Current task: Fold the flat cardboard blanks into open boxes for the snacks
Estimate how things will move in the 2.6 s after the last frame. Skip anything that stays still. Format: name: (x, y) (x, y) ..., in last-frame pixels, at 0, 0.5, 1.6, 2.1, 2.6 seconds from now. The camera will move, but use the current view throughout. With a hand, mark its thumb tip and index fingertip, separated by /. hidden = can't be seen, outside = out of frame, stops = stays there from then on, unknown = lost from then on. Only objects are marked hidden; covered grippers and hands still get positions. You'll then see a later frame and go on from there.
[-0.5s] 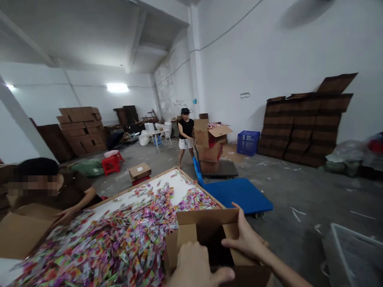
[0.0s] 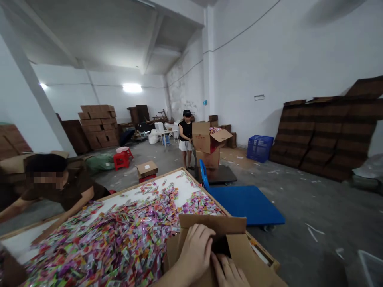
brown cardboard box with white label: (215, 255) (216, 270) outside outside outside
left hand: (209, 238)/(215, 237) (235, 244)/(222, 234) (233, 248)/(230, 231) outside/(244, 259) outside

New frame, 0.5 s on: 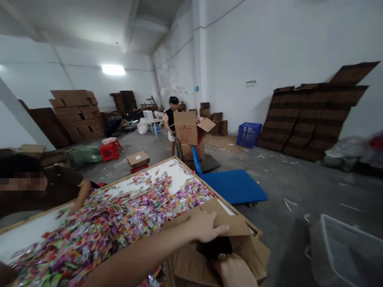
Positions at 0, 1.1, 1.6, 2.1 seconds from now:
brown cardboard box with white label: (209, 247) (209, 263) (208, 270) outside
left hand: (227, 224)/(215, 216) (226, 228)/(222, 213) outside/(236, 236) outside
right hand: (215, 272)/(212, 271) (201, 270)/(210, 265) outside (218, 276)/(221, 272)

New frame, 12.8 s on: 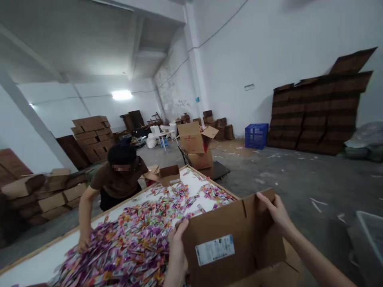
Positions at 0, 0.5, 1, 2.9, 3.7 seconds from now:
brown cardboard box with white label: (232, 242) (231, 231) (243, 241) (226, 236) (226, 237)
left hand: (188, 223)/(185, 225) (186, 219)/(192, 214) (239, 228)/(222, 242) unknown
right hand: (258, 193)/(263, 195) (263, 201)/(260, 195) (261, 205)/(259, 199) (209, 271)/(221, 248) (210, 262)/(221, 242)

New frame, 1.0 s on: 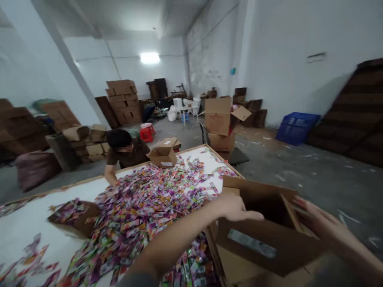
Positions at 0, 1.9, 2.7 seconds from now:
brown cardboard box with white label: (263, 230) (240, 218) (241, 219)
right hand: (298, 205)/(293, 198) (218, 238)/(232, 225) (221, 232)/(234, 221)

